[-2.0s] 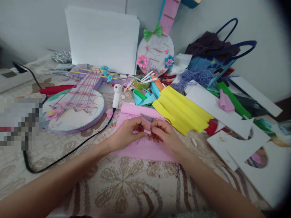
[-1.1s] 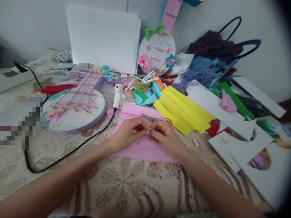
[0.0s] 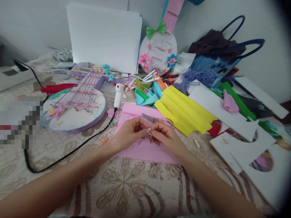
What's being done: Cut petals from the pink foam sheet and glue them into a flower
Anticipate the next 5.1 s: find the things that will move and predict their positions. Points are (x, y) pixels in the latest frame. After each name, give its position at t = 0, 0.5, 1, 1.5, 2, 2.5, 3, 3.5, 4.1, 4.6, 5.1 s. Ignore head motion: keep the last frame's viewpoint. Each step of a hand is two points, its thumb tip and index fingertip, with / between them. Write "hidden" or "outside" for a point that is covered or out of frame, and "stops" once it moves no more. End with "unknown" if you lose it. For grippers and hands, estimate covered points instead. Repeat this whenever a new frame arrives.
left hand: (152, 131)/(149, 130) (152, 132)/(150, 131) (151, 131)/(149, 134) (152, 130)/(148, 135) (151, 132)/(147, 136) (151, 129)/(149, 134) stops

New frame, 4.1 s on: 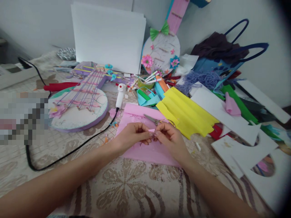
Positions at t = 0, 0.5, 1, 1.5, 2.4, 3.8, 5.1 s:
left hand: (155, 134)/(151, 136) (153, 131)/(152, 134) (154, 131)/(151, 134) (152, 133)/(150, 137) (153, 133)/(150, 135) (154, 133)/(151, 138) (156, 141)/(152, 141)

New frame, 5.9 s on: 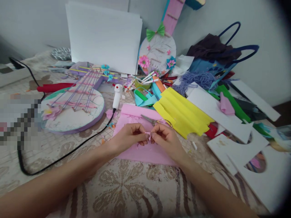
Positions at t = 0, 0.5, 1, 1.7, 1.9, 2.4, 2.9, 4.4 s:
gold-handled scissors: (155, 121) (155, 121) (155, 121) (155, 122) (155, 123) (164, 119) (163, 122) (160, 124)
left hand: (150, 136)/(147, 139) (147, 128)/(147, 135) (147, 129)/(145, 133) (149, 131)/(145, 134) (150, 132)/(146, 134) (151, 132)/(145, 133) (149, 129)/(147, 135) (148, 133)/(145, 136)
right hand: (152, 134)/(153, 137) (154, 134)/(154, 137) (149, 134)/(151, 138) (160, 127)/(161, 126) (160, 128)/(162, 127) (153, 131)/(154, 128) (151, 133)/(154, 136) (150, 135)/(152, 138)

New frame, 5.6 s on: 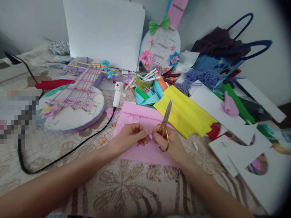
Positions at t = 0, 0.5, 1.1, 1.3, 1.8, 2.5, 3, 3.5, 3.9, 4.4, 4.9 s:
left hand: (150, 131)/(148, 137) (151, 134)/(149, 137) (152, 134)/(148, 138) (152, 134)/(148, 137) (152, 134)/(148, 137) (152, 134)/(147, 136) (149, 131)/(149, 137) (150, 132)/(148, 138) (152, 137)/(147, 140) (150, 133)/(146, 138) (150, 134)/(147, 136)

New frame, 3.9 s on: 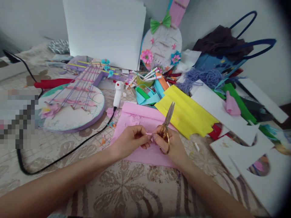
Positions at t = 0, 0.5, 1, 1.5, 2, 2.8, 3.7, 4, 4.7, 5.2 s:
small pink paper piece: (150, 136) (151, 134) (149, 133) (143, 121) (141, 117) (140, 118) (140, 118) (140, 118) (148, 130) (152, 139)
gold-handled scissors: (165, 127) (162, 128) (163, 128) (158, 135) (153, 139) (152, 138) (153, 138) (153, 138) (161, 120) (160, 121)
left hand: (153, 137)/(148, 141) (151, 134)/(147, 138) (152, 134)/(148, 137) (144, 121)/(142, 124) (143, 118)/(140, 121) (142, 118)/(139, 122) (142, 118)/(140, 122) (142, 118)/(140, 122) (151, 131)/(147, 133) (153, 141)/(150, 142)
right hand: (154, 136)/(155, 139) (151, 138)/(154, 140) (152, 138)/(155, 140) (156, 136)/(152, 142) (150, 141)/(154, 150) (149, 141)/(154, 150) (147, 141)/(154, 150) (147, 141)/(153, 150) (165, 125)/(163, 123) (156, 137)/(154, 139)

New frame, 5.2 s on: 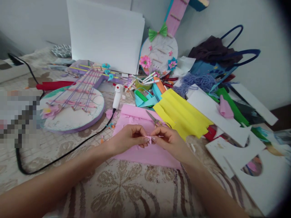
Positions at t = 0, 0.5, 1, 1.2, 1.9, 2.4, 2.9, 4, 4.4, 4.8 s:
small pink paper piece: (149, 139) (149, 137) (148, 133) (147, 135) stops
left hand: (151, 140)/(148, 142) (149, 137)/(148, 136) (146, 133)/(145, 130) (143, 134)/(147, 134) (149, 138)/(148, 138) (148, 138)/(146, 136) (148, 136)/(146, 132) (149, 135)/(147, 134) (149, 137)/(146, 137) (149, 138)/(147, 138)

